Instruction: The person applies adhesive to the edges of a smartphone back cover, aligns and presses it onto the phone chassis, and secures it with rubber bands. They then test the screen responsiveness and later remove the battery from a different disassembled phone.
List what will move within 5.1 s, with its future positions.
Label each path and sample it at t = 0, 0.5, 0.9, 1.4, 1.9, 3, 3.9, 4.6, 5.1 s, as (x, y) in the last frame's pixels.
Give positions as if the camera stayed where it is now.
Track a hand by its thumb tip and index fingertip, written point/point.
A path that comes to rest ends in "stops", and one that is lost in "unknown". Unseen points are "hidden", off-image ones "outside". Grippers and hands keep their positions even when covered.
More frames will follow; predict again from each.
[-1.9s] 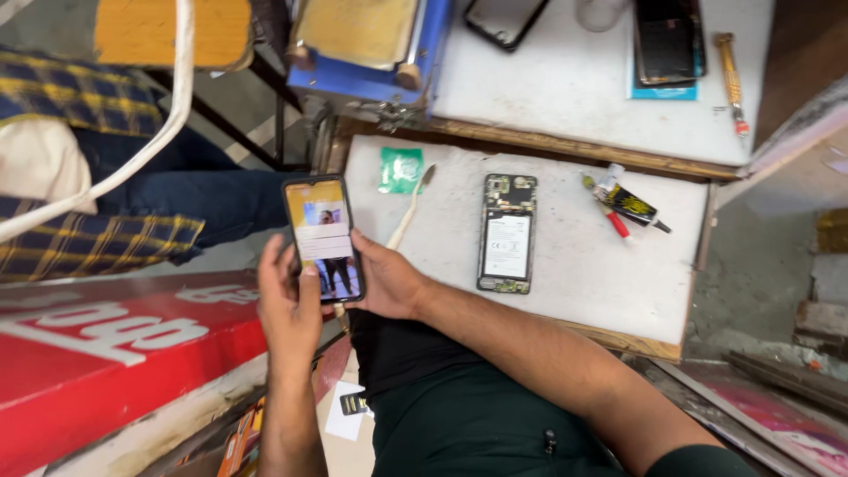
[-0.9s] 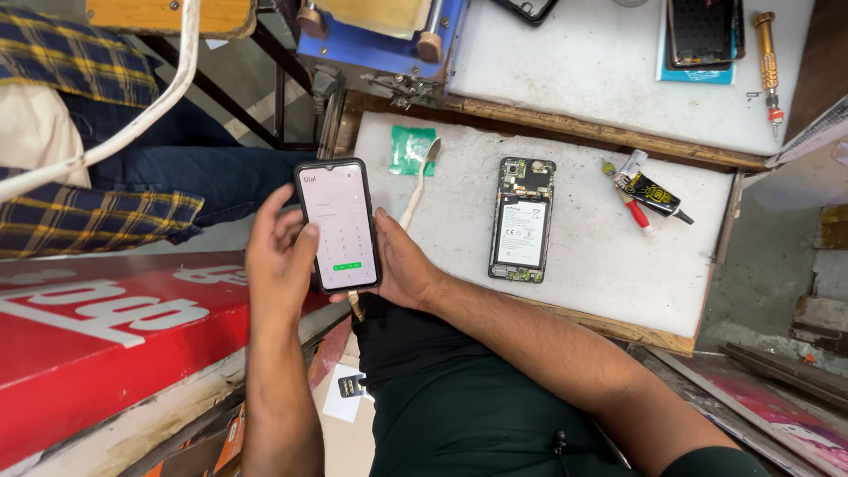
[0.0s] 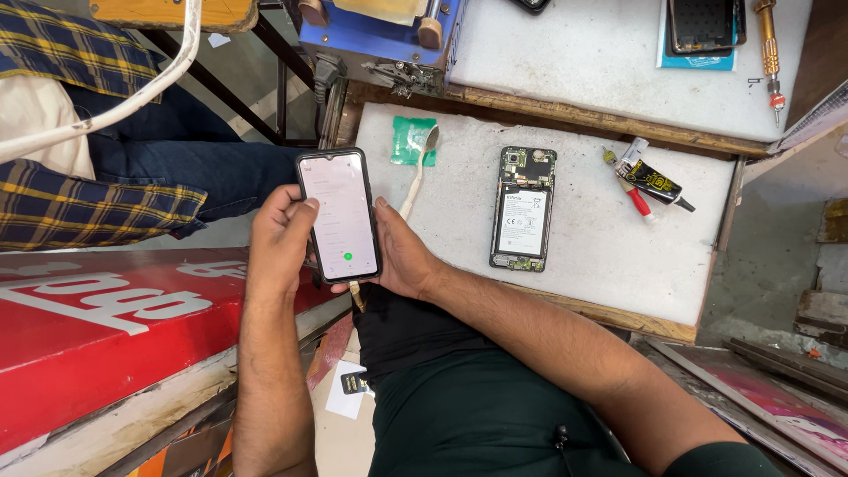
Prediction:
black smartphone with charging cable: (339, 216) (340, 215) (341, 215) (339, 216) (340, 216) (344, 194) stops
left hand: (316, 203)/(321, 189) (315, 210)/(326, 202) (315, 210)/(328, 203) (324, 233)/(327, 208) (324, 210)/(326, 197) (398, 211)/(384, 181) (427, 193)/(432, 171) (429, 192)/(432, 170) (478, 240)/(482, 214)
right hand: (380, 193)/(327, 206) (381, 195)/(328, 209) (381, 197)/(329, 208) (380, 199)/(334, 208) (380, 198)/(332, 209) (568, 248)/(554, 223) (643, 198)/(656, 173) outside (612, 210)/(614, 206)

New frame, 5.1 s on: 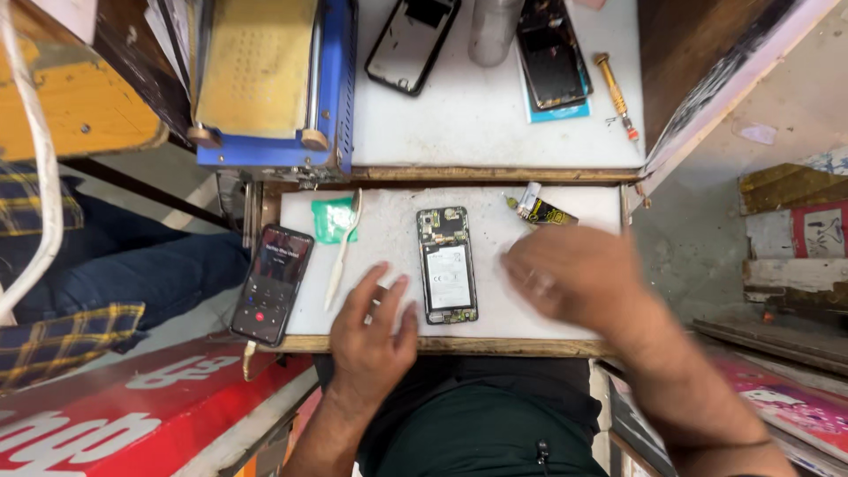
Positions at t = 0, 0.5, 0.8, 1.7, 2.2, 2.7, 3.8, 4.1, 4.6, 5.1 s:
white phone battery: (448, 276) (448, 276) (448, 276) (448, 276) (450, 278) (471, 270) (498, 246) stops
metal tweezers: hidden (395, 289) (400, 289) (390, 281) (395, 279) (373, 273) (372, 254) stops
left hand: (410, 299)/(405, 277) (398, 291)/(395, 285) (408, 294)/(402, 286) (401, 282)/(406, 285) (403, 274)/(411, 278) (373, 257)/(386, 266) (432, 264)/(432, 248) (435, 266)/(444, 240) (440, 283)/(448, 249) (436, 266)/(438, 241)
right hand: (515, 254)/(514, 251) (475, 327)/(463, 278) (474, 338)/(462, 283) (475, 337)/(460, 281) (472, 335)/(431, 269) (480, 313)/(478, 257) (470, 327)/(468, 300) stops

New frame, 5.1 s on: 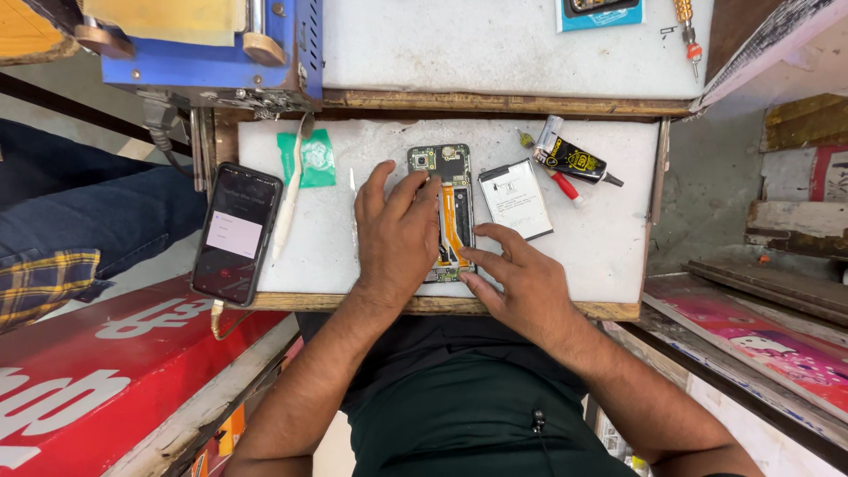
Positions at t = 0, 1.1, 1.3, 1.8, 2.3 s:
left hand: (430, 209)/(433, 181) (419, 227)/(408, 185) (454, 275)/(427, 218) (451, 280)/(424, 217) (454, 287)/(427, 226)
right hand: (465, 280)/(465, 252) (480, 260)/(475, 237) (476, 231)/(470, 200) (461, 212)/(440, 183) (469, 212)/(444, 183)

